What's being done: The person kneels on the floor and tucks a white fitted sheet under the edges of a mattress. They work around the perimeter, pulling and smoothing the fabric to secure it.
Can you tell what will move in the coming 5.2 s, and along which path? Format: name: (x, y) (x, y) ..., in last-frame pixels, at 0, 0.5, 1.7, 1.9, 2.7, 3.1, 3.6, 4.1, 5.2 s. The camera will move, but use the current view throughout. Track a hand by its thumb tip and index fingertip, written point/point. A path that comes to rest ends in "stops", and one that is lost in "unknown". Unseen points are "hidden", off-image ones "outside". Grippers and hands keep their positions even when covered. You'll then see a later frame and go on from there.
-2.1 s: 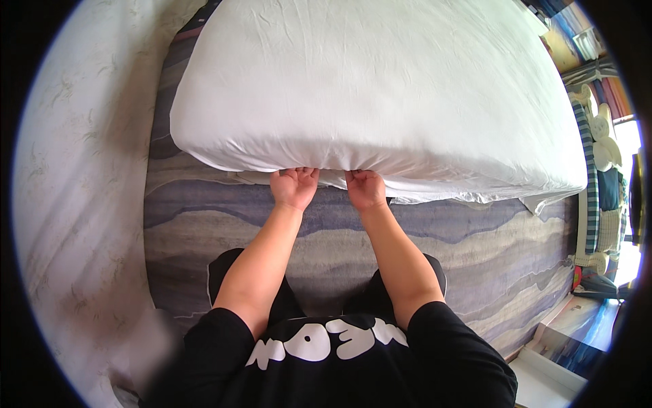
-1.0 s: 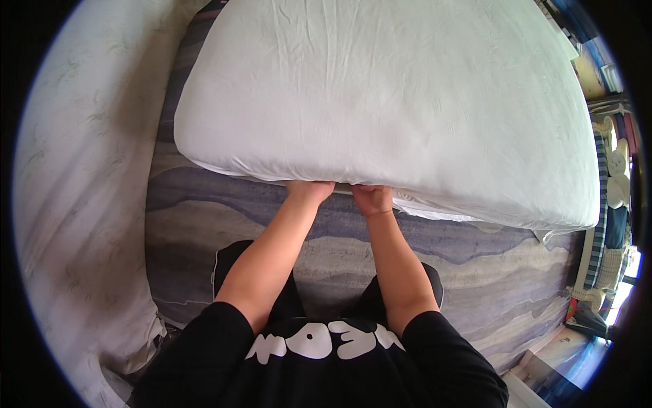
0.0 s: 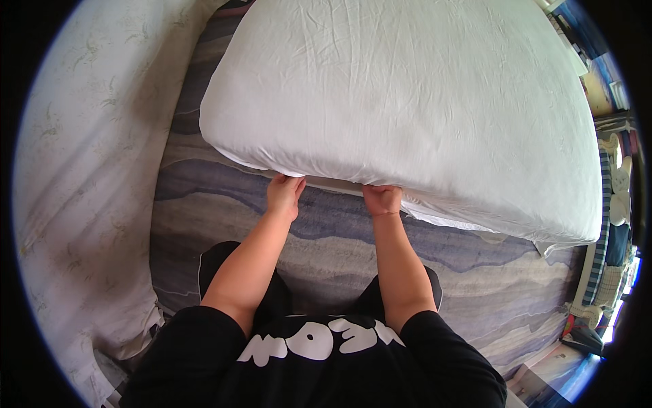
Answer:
white fitted sheet: (402, 102) (400, 102) (399, 100) (398, 99) (407, 100) (430, 114) (438, 112) (431, 109) (439, 117)
left hand: (299, 171)/(294, 168) (297, 169)/(294, 168) (264, 158)/(261, 159) (260, 156)/(259, 157) (251, 150)/(260, 143) (349, 180)/(355, 173) (355, 178)/(361, 172) (349, 174)/(354, 166) (362, 202)/(365, 182)
right hand: (378, 186)/(384, 155) (378, 185)/(384, 155) (380, 185)/(386, 156) (381, 185)/(388, 157) (376, 184)/(382, 156) (367, 178)/(363, 160) (377, 181)/(375, 174) (423, 202)/(421, 200) (459, 196)/(453, 171)

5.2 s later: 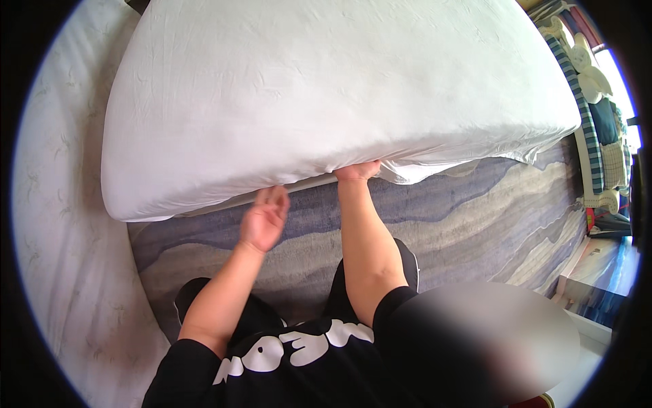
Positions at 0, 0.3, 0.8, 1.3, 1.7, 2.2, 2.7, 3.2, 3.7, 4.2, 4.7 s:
white fitted sheet: (321, 82) (323, 76) (311, 80) (317, 78) (335, 77) (373, 77) (386, 69) (378, 49) (377, 45) (416, 68) (428, 70)
left hand: (273, 204)/(271, 183) (305, 177)/(302, 155) (308, 178)/(303, 151) (305, 174)/(300, 151) (291, 159)/(296, 150) (287, 168)/(294, 161) (354, 173)/(352, 164) (354, 143)/(359, 143) (374, 130)/(377, 134) (359, 128)/(357, 133) (333, 156)/(332, 157)
right hand: (381, 149)/(365, 126) (383, 145)/(365, 124) (387, 147)/(372, 134) (402, 162)/(383, 154) (403, 148)/(383, 137) (397, 146)/(390, 127) (396, 153)/(392, 142) (401, 143)/(382, 133) (429, 169)/(423, 170) (438, 150)/(433, 149) (427, 154)/(425, 148)

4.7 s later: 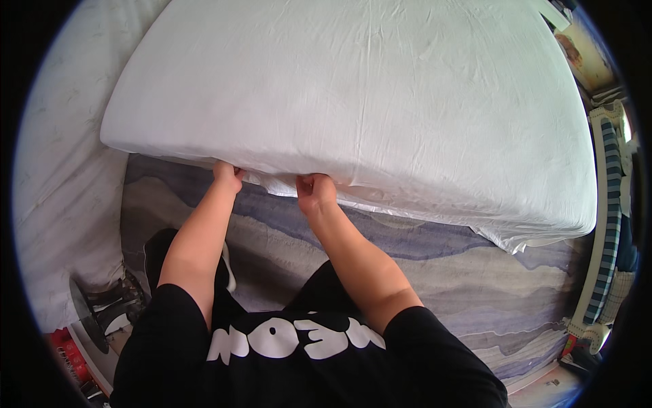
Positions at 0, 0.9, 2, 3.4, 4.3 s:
white fitted sheet: (362, 90) (309, 70) (305, 79) (307, 85) (306, 84)
left hand: (229, 149)/(233, 150) (288, 176)/(294, 157) (287, 165)/(293, 155) (293, 168)/(293, 153) (287, 184)/(283, 163)
right hand: (306, 177)/(313, 170) (322, 178)/(331, 159) (290, 174)/(302, 156) (288, 197)/(298, 172) (292, 187)/(300, 165)

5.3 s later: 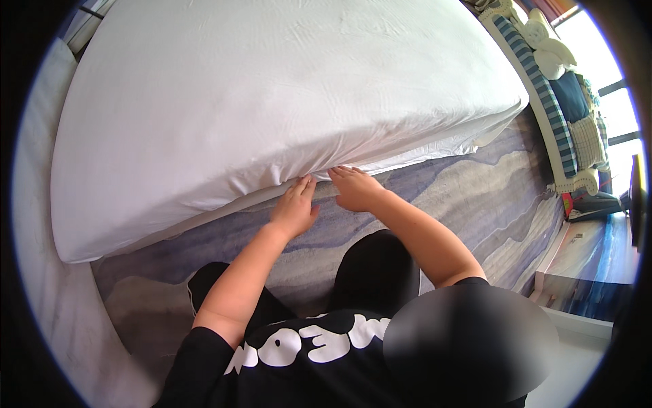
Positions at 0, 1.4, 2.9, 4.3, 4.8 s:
white fitted sheet: (270, 87) (325, 79) stops
left hand: (316, 209)/(313, 180) (338, 203)/(340, 170) (346, 183)/(340, 158) stops
right hand: (338, 196)/(330, 172) (362, 181)/(363, 162) (365, 152)/(362, 133) (370, 176)/(375, 157) (369, 173)/(373, 154)

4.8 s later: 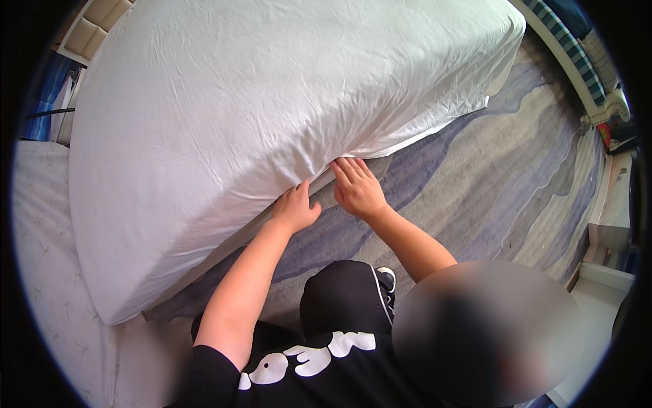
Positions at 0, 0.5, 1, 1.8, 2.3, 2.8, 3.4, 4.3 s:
white fitted sheet: (253, 100) (252, 100) (256, 101) (298, 60) (312, 41) (282, 34) (286, 31) (355, 43)
left hand: (317, 204)/(305, 177) (312, 220)/(293, 188) (312, 210)/(293, 180) (366, 182)/(370, 143) (370, 191)/(370, 148) (372, 188)/(374, 148) (376, 194)/(378, 151) (371, 188)/(363, 153)
right hand: (339, 184)/(335, 161) (318, 162)/(317, 150) (348, 161)/(346, 152) (391, 142)/(386, 128) (408, 124)/(405, 119) (407, 118)/(403, 117) (433, 130)/(426, 114) (422, 122)/(418, 123)

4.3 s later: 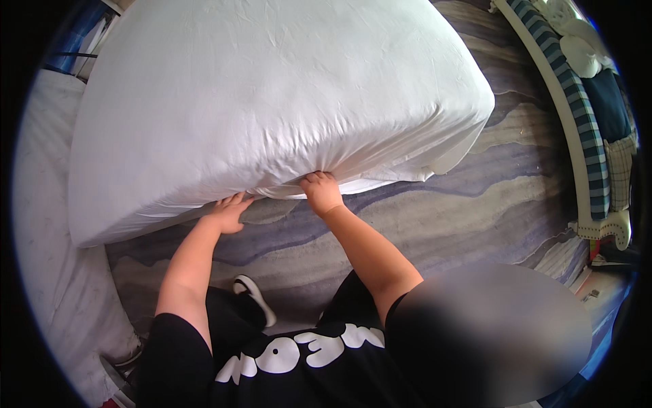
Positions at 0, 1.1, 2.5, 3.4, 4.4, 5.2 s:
white fitted sheet: (275, 97) (246, 111) (247, 108) (256, 97) (270, 95) (244, 92)
left hand: (242, 226)/(252, 196) (297, 217)/(291, 184) (298, 171)/(293, 162) (297, 170)/(291, 161) (287, 194)/(291, 172) (292, 209)/(299, 173)
right hand: (307, 188)/(305, 187) (302, 198)/(295, 179) (308, 202)/(304, 175) (317, 199)/(312, 173) (302, 168)/(307, 154) (319, 196)/(321, 174)

